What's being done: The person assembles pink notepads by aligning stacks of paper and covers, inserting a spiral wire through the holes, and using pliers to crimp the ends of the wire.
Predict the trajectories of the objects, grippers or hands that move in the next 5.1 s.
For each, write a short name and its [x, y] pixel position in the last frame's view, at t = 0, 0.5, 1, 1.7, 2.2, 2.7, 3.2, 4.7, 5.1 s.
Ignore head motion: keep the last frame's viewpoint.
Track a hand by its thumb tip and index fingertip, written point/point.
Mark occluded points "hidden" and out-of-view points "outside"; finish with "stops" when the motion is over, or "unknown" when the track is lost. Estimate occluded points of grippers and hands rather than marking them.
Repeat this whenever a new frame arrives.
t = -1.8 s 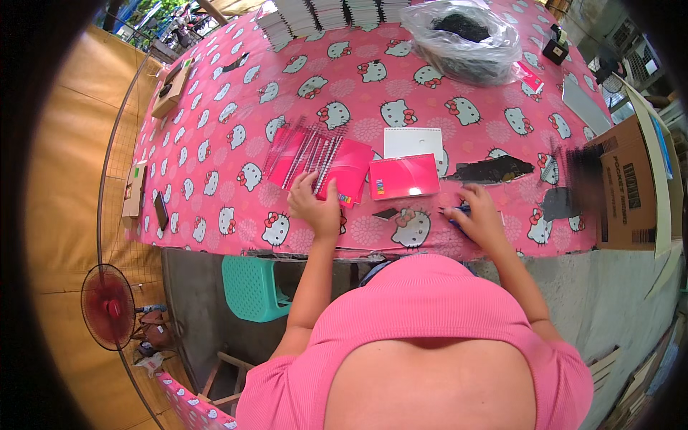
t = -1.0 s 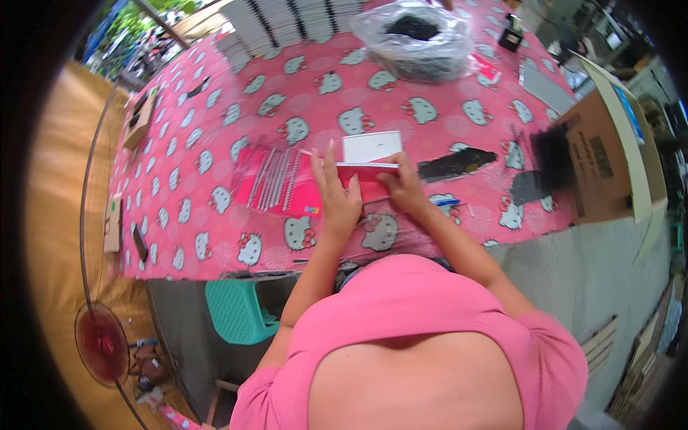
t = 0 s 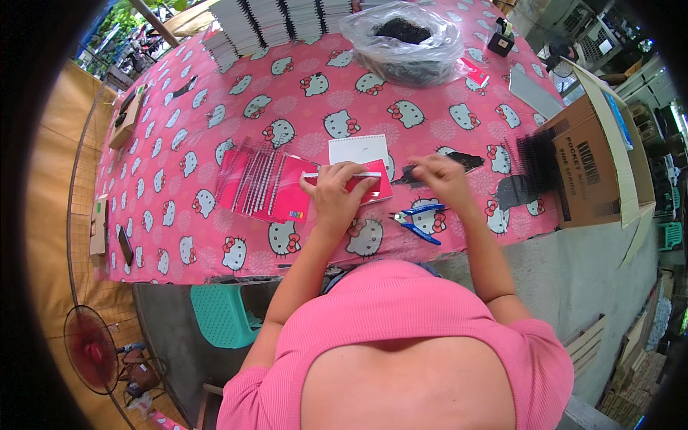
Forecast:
blue-handled pliers: [414, 220] [414, 220] [414, 220] [414, 220] [414, 220] [414, 220] [414, 220] [418, 221] [376, 185]
pink notepad: [344, 181] [346, 181] [348, 182] [348, 185] [349, 178] [358, 184] [349, 188] [354, 164] [344, 170]
black spiral wire: [406, 172] [389, 172] [387, 174] [386, 179] [368, 177] [358, 177] [348, 178] [362, 147] [352, 153]
left hand: [369, 177]/[363, 170] [371, 181]/[365, 173] [368, 181]/[363, 173] [367, 188]/[360, 175] [368, 185]/[356, 153] [360, 183]/[347, 148] [345, 181]/[337, 168] [343, 165]/[335, 159] [339, 173]/[334, 166]
right hand: [419, 172]/[414, 163] [389, 181]/[384, 171] [379, 180]/[383, 167] [390, 166]/[399, 163] [371, 198]/[376, 185] [365, 188]/[368, 178] [364, 196]/[369, 182] [417, 235]/[424, 208] [382, 198]/[386, 167]

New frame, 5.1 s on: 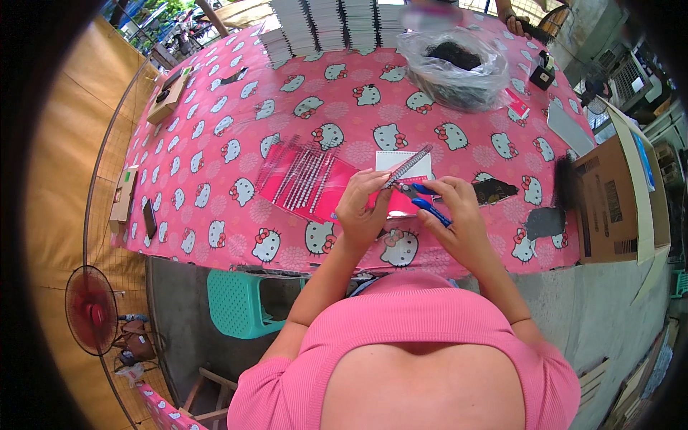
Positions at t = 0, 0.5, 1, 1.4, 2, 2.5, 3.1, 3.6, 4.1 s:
blue-handled pliers: [423, 199] [404, 219] [446, 246] stops
pink notepad: [396, 181] [387, 182] [340, 186] [332, 182] [332, 189] stops
pink notepad: [402, 202] [402, 202] [402, 202] [423, 195] [402, 206] [444, 192] [441, 198] [435, 200] [425, 199]
black spiral wire: [407, 166] [397, 169] [326, 174] [319, 170] [317, 180] stops
black spiral wire: hidden hidden hidden hidden hidden hidden [561, 166] [440, 182] [434, 188]
left hand: [388, 184]/[386, 176] [382, 193]/[381, 188] [345, 200]/[330, 186] [339, 201]/[330, 184] [394, 212]/[380, 174] [414, 189]/[411, 183] [411, 190]/[405, 180] [419, 196]/[412, 185] [417, 197]/[412, 184]
right hand: [426, 212]/[433, 183] [417, 208]/[405, 218] [428, 209]/[440, 192] [437, 188]/[453, 178] [408, 201]/[417, 193] [534, 149]/[539, 151] [560, 159]/[564, 150] [440, 190]/[435, 177] [430, 191]/[436, 180]

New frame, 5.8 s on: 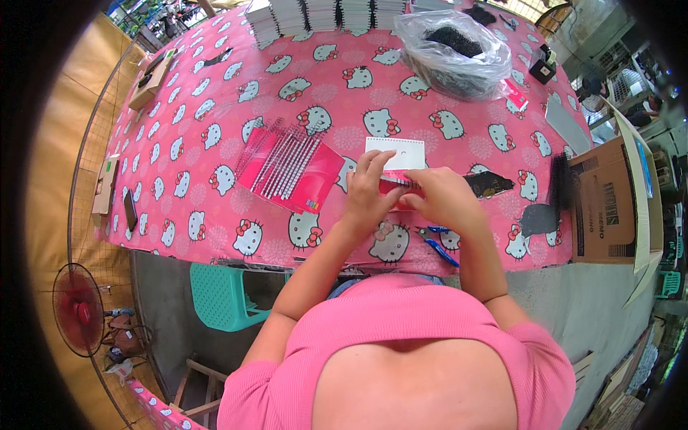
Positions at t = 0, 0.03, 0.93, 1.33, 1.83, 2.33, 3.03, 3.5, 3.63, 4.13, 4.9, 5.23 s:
blue-handled pliers: [439, 243] [439, 243] [439, 243] [439, 243] [443, 228] [402, 198] [419, 240] stops
pink notepad: [390, 185] [391, 185] [382, 181] [387, 184] [403, 172] [381, 173] [330, 173] [317, 172] stops
black spiral wire: [400, 182] [401, 182] [377, 168] [383, 172] [414, 153] [393, 161] [315, 158] [302, 161] stops
black spiral wire: hidden hidden hidden hidden hidden hidden hidden [566, 176] [554, 170] [438, 188] [437, 184] [432, 185]
left hand: [401, 189]/[395, 150] [401, 187]/[395, 148] [371, 180]/[369, 163] [369, 176]/[371, 160] [379, 162]/[373, 153] [375, 180]/[373, 174] [333, 195]/[328, 171] [342, 180]/[337, 160] [386, 177]/[382, 156] [393, 180]/[395, 172] [408, 186]/[398, 175] [405, 187]/[397, 174]
right hand: [409, 199]/[413, 191] [408, 200]/[411, 191] [389, 198]/[396, 178] [381, 179]/[388, 158] [440, 242]/[449, 220] [419, 209]/[416, 192] [537, 167]/[548, 163] [567, 170]/[571, 173] [558, 159]/[562, 158] [444, 192]/[444, 178] [427, 188]/[429, 180] [420, 185]/[428, 176]

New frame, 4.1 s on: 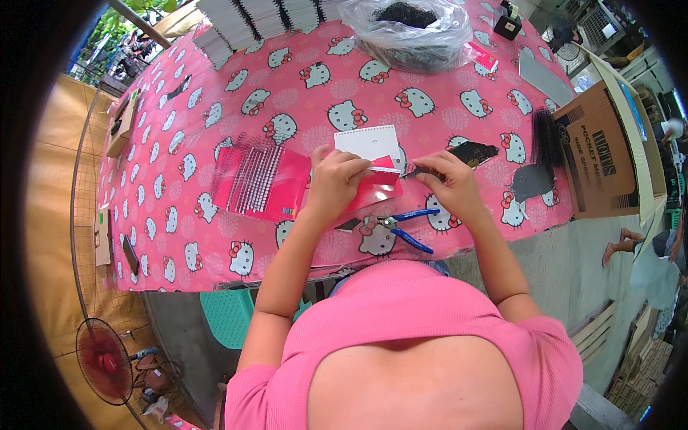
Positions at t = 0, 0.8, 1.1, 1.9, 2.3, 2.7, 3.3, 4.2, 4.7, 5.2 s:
blue-handled pliers: [407, 227] [407, 227] [407, 227] [407, 227] [407, 227] [407, 227] [407, 227] [407, 227] [402, 199] [371, 214]
pink notepad: [365, 177] [365, 179] [365, 180] [364, 181] [368, 181] [367, 180] [360, 183] [357, 182] [361, 177] [348, 174]
black spiral wire: [413, 173] [412, 169] [406, 171] [401, 174] [387, 178] [376, 174] [363, 172] [367, 162] [375, 155] [359, 155]
left hand: [366, 175]/[366, 166] [382, 178]/[369, 169] [379, 179]/[368, 169] [381, 181]/[371, 172] [382, 186]/[372, 168] [377, 183]/[365, 148] [369, 185]/[360, 148] [341, 179]/[338, 164] [364, 172]/[355, 170] [346, 179]/[340, 181]
right hand: [420, 176]/[417, 162] [402, 176]/[402, 167] [394, 175]/[400, 164] [411, 162]/[418, 153] [401, 194]/[403, 180] [389, 192]/[392, 182] [374, 189]/[377, 179] [363, 191]/[361, 159] [401, 212]/[405, 183] [379, 201]/[364, 207]

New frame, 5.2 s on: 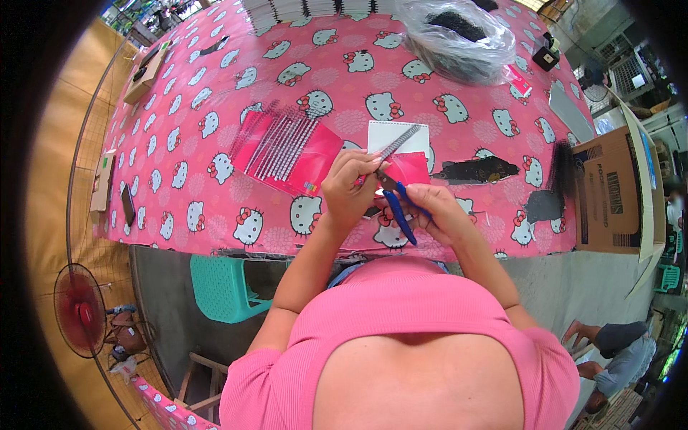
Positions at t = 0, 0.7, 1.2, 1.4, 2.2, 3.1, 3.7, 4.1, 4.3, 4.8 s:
blue-handled pliers: [398, 202] [429, 227] stops
pink notepad: [383, 159] [324, 164] stops
pink notepad: [409, 170] [391, 172] [400, 175] [398, 173] [380, 167] [381, 168] [381, 167] [390, 173] [392, 173] [396, 176]
black spiral wire: [397, 143] [308, 154] stops
black spiral wire: hidden hidden hidden hidden [552, 152] [421, 167] [411, 167] [433, 177] [421, 177] [415, 174]
left hand: [380, 163]/[375, 164] outside unknown
right hand: [409, 191]/[392, 195] [425, 176]/[436, 171] [419, 171]/[431, 163] [402, 175]/[415, 167] [553, 150]/[557, 154] [420, 174]/[418, 162] [410, 165]/[417, 159] [437, 176]/[441, 165] [426, 190]/[427, 179] [418, 193]/[423, 180]

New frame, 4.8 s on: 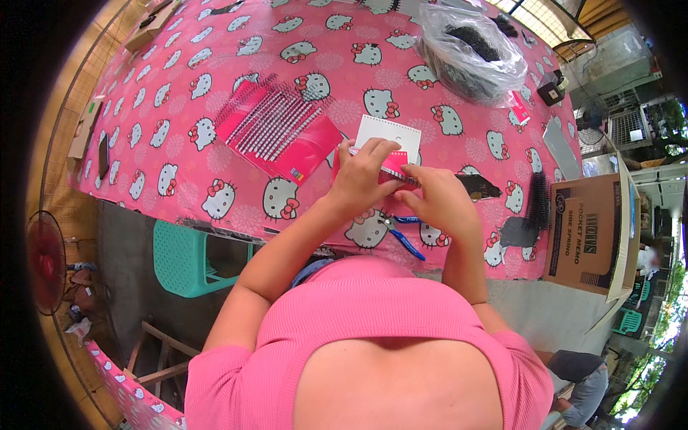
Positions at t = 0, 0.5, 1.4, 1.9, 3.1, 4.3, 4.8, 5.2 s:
pink notepad: [384, 174] [381, 171] [376, 164] [400, 168] [322, 143] [311, 148] stops
black spiral wire: [401, 176] [388, 166] [375, 150] [407, 153] [305, 126] [296, 135] stops
black spiral wire: hidden hidden hidden hidden hidden [415, 206] [429, 180] [423, 172]
left hand: [397, 181]/[398, 147] [378, 172]/[378, 145] [362, 158]/[365, 141] [381, 163]/[379, 152] [328, 167]/[312, 147] [387, 173]/[386, 168] [394, 166]/[393, 152] [398, 169]/[390, 159]
right hand: [400, 196]/[408, 184] [391, 185]/[402, 170] [375, 175]/[384, 156] [406, 239]/[419, 217] [519, 179]/[536, 177] [418, 215]/[417, 179] [431, 185]/[431, 161] [422, 178]/[423, 166]

